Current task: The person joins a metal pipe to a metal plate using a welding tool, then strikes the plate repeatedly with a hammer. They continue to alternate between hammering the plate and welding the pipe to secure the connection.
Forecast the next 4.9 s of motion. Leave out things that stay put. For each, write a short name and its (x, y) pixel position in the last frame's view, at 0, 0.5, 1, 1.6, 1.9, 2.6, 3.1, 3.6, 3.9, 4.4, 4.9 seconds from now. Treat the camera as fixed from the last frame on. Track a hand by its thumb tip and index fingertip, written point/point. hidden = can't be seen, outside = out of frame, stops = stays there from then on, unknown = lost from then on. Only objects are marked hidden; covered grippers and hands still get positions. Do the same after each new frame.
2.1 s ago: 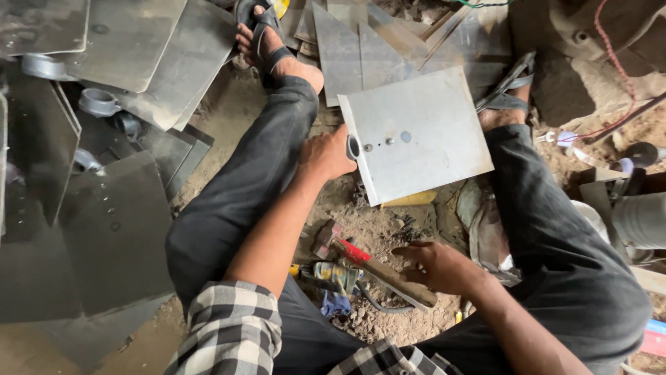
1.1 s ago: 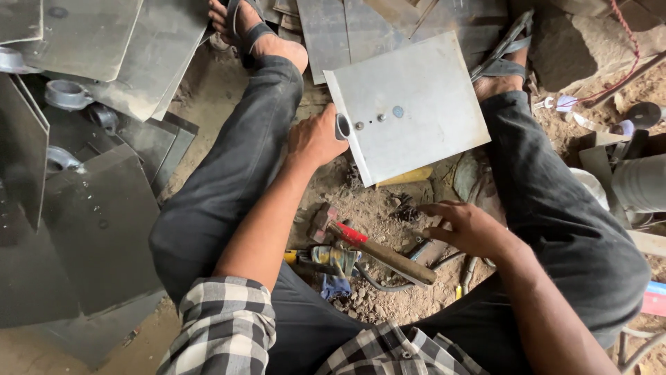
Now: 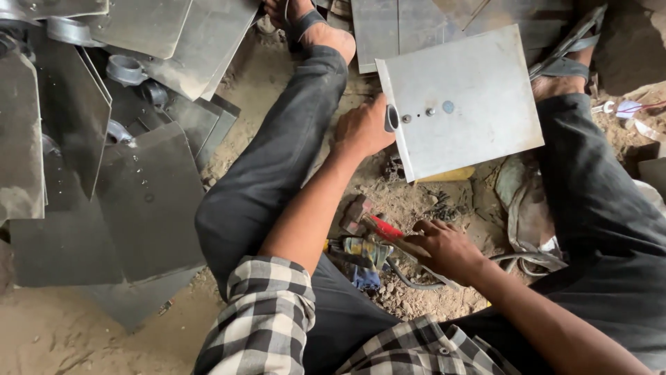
yellow welding electrode holder wrapped in cloth: (359, 248) (349, 252) (354, 250) (384, 267) (443, 259) (502, 218) (452, 164) (445, 165) (442, 166) stops
left hand: (395, 129)/(384, 105) (398, 133)/(387, 109) (398, 133)/(385, 109) (396, 136)/(384, 112) (393, 138)/(384, 112) (390, 144)/(381, 113) (388, 145)/(379, 118) (395, 140)/(380, 119) (397, 140)/(379, 118) (397, 141)/(378, 122) (391, 142)/(378, 121)
right hand: (411, 263)/(396, 240) (351, 267)/(349, 261) (353, 271)/(350, 243) (378, 282)/(377, 281) (442, 277)/(438, 278) (519, 215)/(478, 218) (431, 191)/(460, 162) (417, 190)/(459, 161) (416, 192)/(457, 162) stops

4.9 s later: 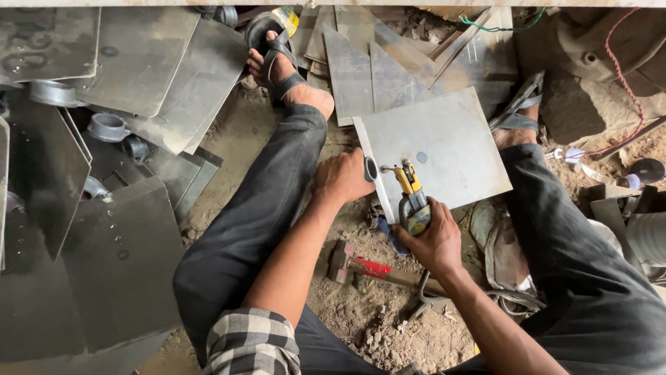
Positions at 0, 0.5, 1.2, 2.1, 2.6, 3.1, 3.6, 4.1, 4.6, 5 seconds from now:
left hand: (372, 182)/(358, 164) (373, 174)/(360, 166) (373, 182)/(358, 162) (369, 180)/(359, 163) (373, 179)/(359, 162) (362, 178)/(357, 162) (366, 176)/(358, 164) (366, 178)/(357, 162) (368, 168)/(357, 166) (366, 181)/(359, 164)
right hand: (396, 230)/(429, 201) (401, 234)/(429, 204) (396, 227)/(433, 197) (400, 225)/(429, 199) (396, 227)/(432, 198) (405, 232)/(426, 208) (401, 225)/(432, 196) (396, 226)/(430, 197) (403, 235)/(427, 215) (406, 224)/(435, 195)

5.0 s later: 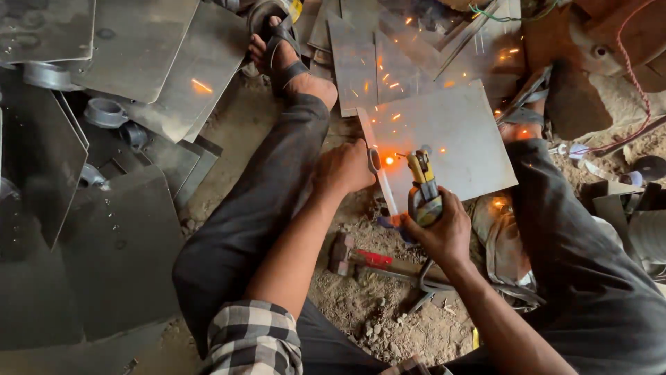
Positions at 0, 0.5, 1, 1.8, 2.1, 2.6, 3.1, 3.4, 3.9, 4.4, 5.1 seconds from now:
hammer with red-banded wooden handle: (390, 264) (390, 264) (390, 264) (390, 264) (390, 264) (390, 264) (390, 264) (390, 264) (387, 265) (463, 274) (422, 202)
yellow welding electrode holder wrapped in cloth: (426, 197) (419, 195) (419, 196) (418, 197) (418, 198) (440, 204) (369, 286) (327, 292) (321, 289) stops
left hand: (367, 173)/(361, 156) (371, 172)/(360, 156) (368, 162)/(359, 163) (370, 171)/(363, 157) (372, 166)/(361, 160) (371, 168)/(360, 161) (370, 167)/(361, 153) (374, 170)/(365, 155) (373, 166)/(365, 154) (370, 170)/(363, 155) (383, 174)/(363, 159)
right hand: (407, 217)/(437, 189) (398, 219)/(430, 189) (406, 227)/(432, 206) (399, 219)/(430, 190) (400, 221)/(433, 194) (413, 223)/(444, 195) (371, 321)/(373, 262) (328, 307)/(319, 276) (392, 271)/(389, 258) (472, 287)/(472, 287) (425, 206)/(430, 224)

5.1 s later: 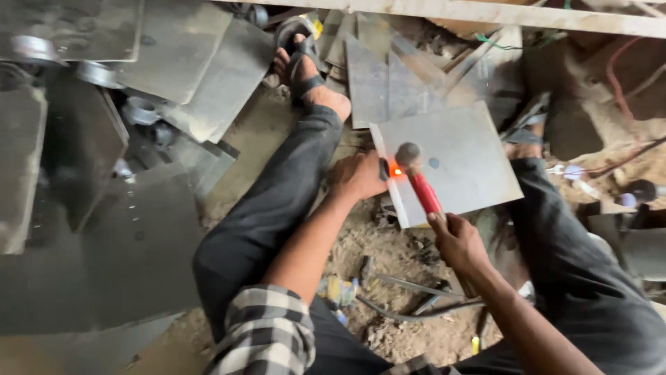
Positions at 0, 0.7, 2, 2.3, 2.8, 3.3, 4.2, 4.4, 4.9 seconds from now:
hammer with red-banded wooden handle: (432, 207) (423, 203) (428, 203) (519, 194) (504, 178) (437, 195) (531, 182) (422, 208) (497, 211)
square metal plate with pipe socket: (445, 164) (432, 162) (429, 163) (435, 159) (434, 161) (434, 164) (432, 159) (430, 159) (438, 163)
right hand: (432, 215)/(435, 232) (433, 208)/(434, 229) (439, 206)/(443, 235) (505, 204)/(495, 215) (507, 190)/(496, 219) (443, 207)/(445, 226) (539, 197)/(511, 218) (427, 218)/(429, 236) (465, 212)/(466, 228)

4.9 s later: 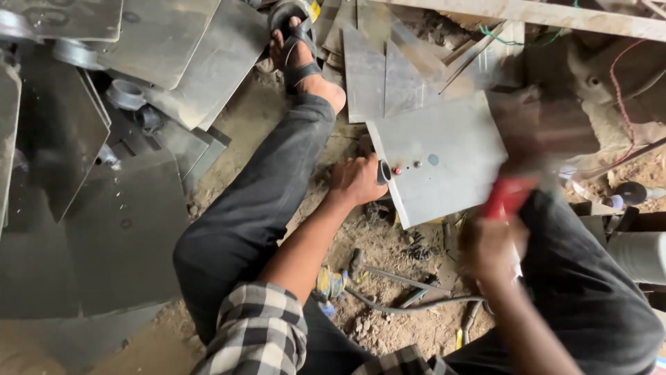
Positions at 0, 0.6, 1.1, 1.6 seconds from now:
hammer with red-banded wooden handle: (502, 208) (479, 212) (541, 171) (518, 160)
right hand: (467, 208)/(466, 224) (465, 218)/(462, 225) (543, 180)/(521, 213) (518, 177)/(511, 202)

